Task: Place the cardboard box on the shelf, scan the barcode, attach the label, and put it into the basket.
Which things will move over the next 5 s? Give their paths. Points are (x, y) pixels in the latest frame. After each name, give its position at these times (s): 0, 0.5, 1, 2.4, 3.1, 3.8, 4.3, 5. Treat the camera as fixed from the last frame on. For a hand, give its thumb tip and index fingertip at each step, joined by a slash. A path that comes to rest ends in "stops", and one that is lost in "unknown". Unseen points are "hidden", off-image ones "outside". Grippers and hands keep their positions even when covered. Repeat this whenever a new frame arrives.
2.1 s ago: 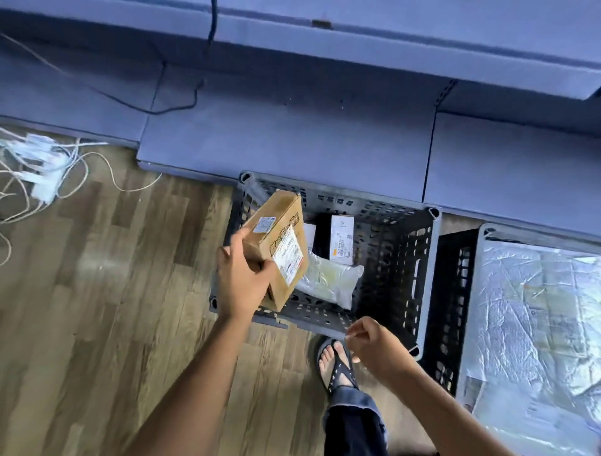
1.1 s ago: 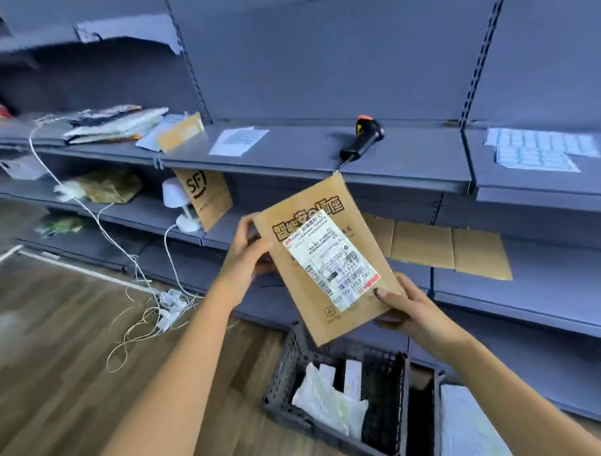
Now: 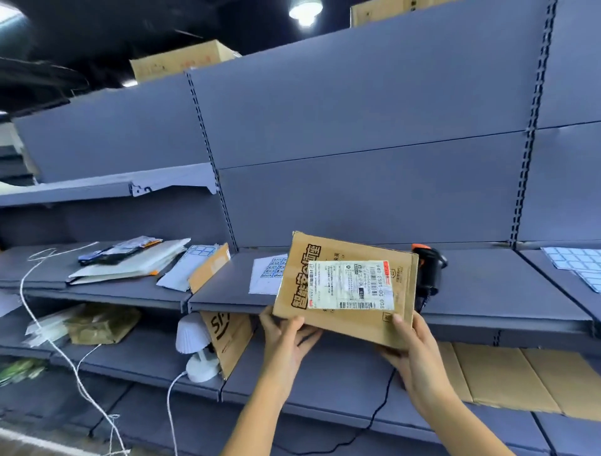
brown cardboard box with shipping label: (347, 287) (347, 270) (341, 241) (339, 238) (337, 239) (341, 239) (342, 240) (345, 256)
black and orange barcode scanner: (428, 270) (428, 270) (428, 270) (372, 249) (342, 237) (394, 256) (403, 264) (398, 264)
left hand: (314, 317)/(292, 300) (279, 239)/(279, 235) (320, 235)/(323, 241) (320, 240)/(324, 245) (322, 243)/(324, 246) (322, 241)/(325, 246) (322, 243)/(325, 246) (314, 243)/(316, 261)
right hand: (392, 316)/(390, 301) (386, 239)/(379, 236) (391, 218)/(392, 219) (359, 260)/(371, 249) (338, 247)/(343, 241) (388, 252)/(388, 258) (394, 260)/(417, 274) (356, 252)/(359, 249)

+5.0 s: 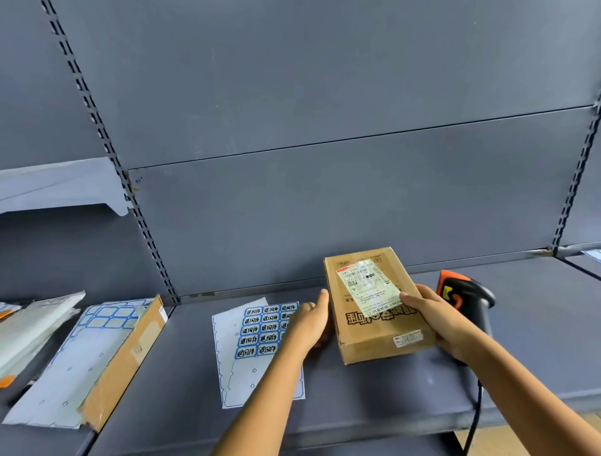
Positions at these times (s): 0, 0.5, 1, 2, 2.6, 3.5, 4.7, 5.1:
brown cardboard box with shipping label: (377, 303) (367, 316) (381, 309) stops
left hand: (325, 287)/(331, 316) (297, 351)/(276, 315) (304, 356)/(280, 316) (285, 345)/(283, 348) (286, 346)/(284, 350) (279, 344)/(281, 347) (266, 336)/(265, 341) (264, 333)/(264, 334)
right hand: (397, 296)/(395, 288) (374, 296)/(382, 264) (299, 351)/(301, 325) (294, 353)/(307, 345) (293, 354)/(308, 348) (293, 358)/(289, 339) stops

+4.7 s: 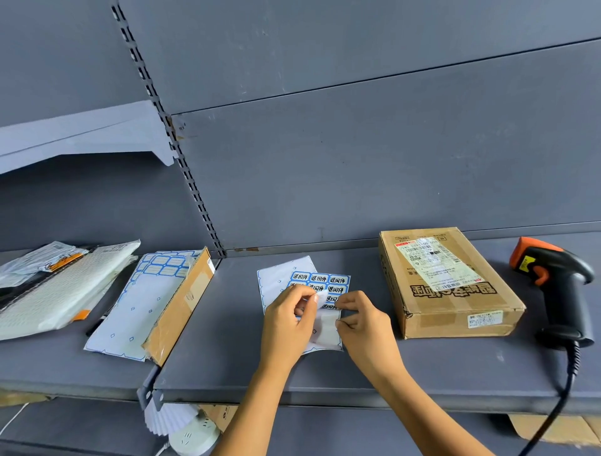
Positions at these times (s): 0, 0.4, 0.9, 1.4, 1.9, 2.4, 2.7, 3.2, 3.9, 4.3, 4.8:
brown cardboard box with shipping label: (448, 281) (448, 281) (448, 281) (448, 281) (448, 281) (448, 281) (437, 259) (539, 253) hidden hidden hidden
sheet of blue-bordered written stickers: (319, 308) (318, 308) (306, 315) (306, 315) (306, 315) (306, 315) (306, 315) (306, 315) hidden hidden hidden
small blue-bordered sticker label: (319, 299) (319, 294) (377, 272) (514, 277) (499, 286) (502, 289) (483, 268) outside hidden hidden hidden
left hand: (316, 295)/(314, 300) (313, 292)/(313, 293) (374, 272)/(374, 276) (467, 303)/(457, 295) (491, 313)/(478, 285) (498, 313)/(494, 277) (464, 277)/(451, 253) (433, 263)/(436, 251) unknown
right hand: (344, 320)/(337, 304) (341, 320)/(334, 300) (379, 275)/(396, 287) (535, 274)/(530, 282) (519, 285)/(519, 297) (507, 288)/(506, 307) (483, 279)/(475, 287) outside/(595, 290) unknown

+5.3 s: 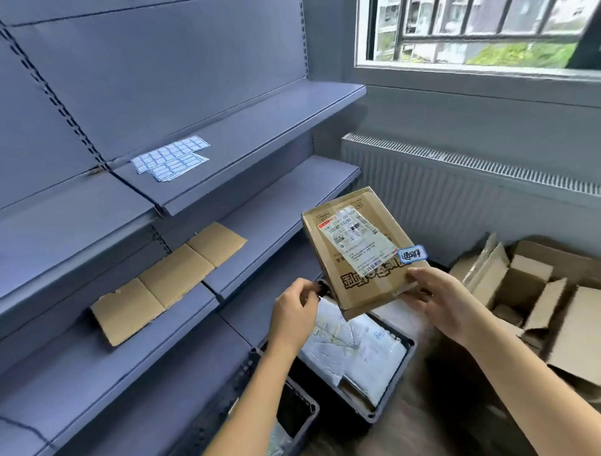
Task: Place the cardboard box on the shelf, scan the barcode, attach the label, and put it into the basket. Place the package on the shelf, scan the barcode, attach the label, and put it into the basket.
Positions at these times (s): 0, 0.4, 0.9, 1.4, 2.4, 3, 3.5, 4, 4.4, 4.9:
brown cardboard box with shipping label: (363, 251) (359, 245) (337, 240) (341, 310) (342, 324) stops
small blue-bordered sticker label: (411, 254) (399, 244) (368, 236) (362, 301) (349, 308) hidden hidden hidden hidden hidden
white plastic mailer package: (279, 438) (279, 438) (279, 438) (279, 438) (279, 438) (279, 438) (279, 438) outside outside (152, 429)
left hand: (311, 290)/(321, 290) (328, 268)/(324, 275) (329, 257)/(320, 253) (339, 320)/(332, 316) (317, 343)/(309, 351) (246, 424)/(249, 421) outside outside/(234, 443) outside outside/(132, 450)
right hand: (405, 269)/(394, 265) (395, 255)/(389, 253) (368, 240)/(365, 243) (364, 311)/(369, 306) (344, 331)/(346, 324) (262, 407)/(261, 402) (256, 454)/(255, 450) (269, 447)/(265, 432) (252, 444)/(252, 446) (156, 381)/(163, 399)

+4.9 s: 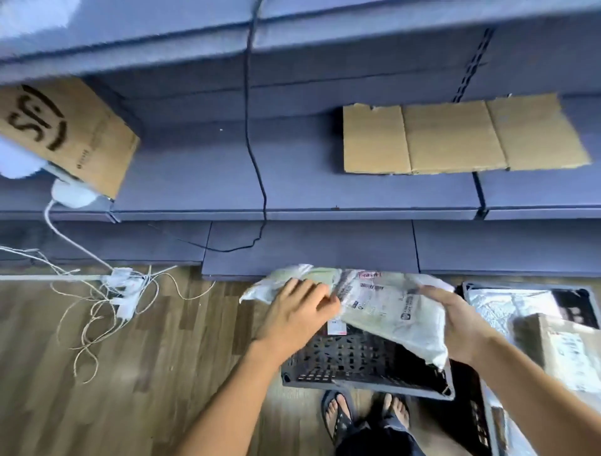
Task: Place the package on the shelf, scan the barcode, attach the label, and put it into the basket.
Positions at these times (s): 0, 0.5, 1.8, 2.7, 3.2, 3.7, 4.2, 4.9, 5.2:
white plastic mailer package: (357, 303) (376, 138) outside outside outside outside outside outside outside
left hand: (316, 312)/(331, 302) (191, 240)/(146, 122) outside outside outside outside outside outside outside
right hand: (409, 277)/(389, 292) (565, 105)/(455, 110) outside outside outside outside outside outside outside

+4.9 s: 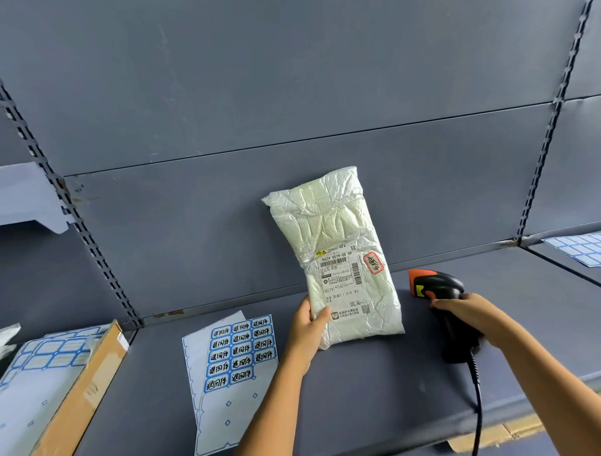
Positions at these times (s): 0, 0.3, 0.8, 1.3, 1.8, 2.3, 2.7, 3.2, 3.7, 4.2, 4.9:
sheet of blue-bordered written stickers: (235, 378) (235, 378) (235, 378) (235, 378) (235, 378) (246, 378) (244, 380) (244, 382) (238, 387) (234, 391) (233, 394)
white plastic mailer package: (336, 259) (335, 259) (339, 270) (365, 311) (381, 355) stops
left hand: (329, 308)/(330, 294) (329, 308)/(329, 294) (329, 318)/(330, 302) (244, 352)/(249, 346) (262, 381)/(252, 356) (253, 377)/(252, 356) (250, 378)/(250, 360) (248, 376)/(251, 367) (241, 375)/(240, 383) (237, 377)/(236, 384) (231, 369)/(226, 378)
right hand: (430, 301)/(444, 312) (429, 290)/(464, 284) (382, 286)/(382, 275) (397, 321)/(402, 319) (274, 372)/(280, 350) (254, 377)/(278, 322) (255, 371)/(277, 324) (257, 373)/(272, 329) (260, 380)/(259, 348) (258, 377)/(253, 355) (256, 375)/(255, 347)

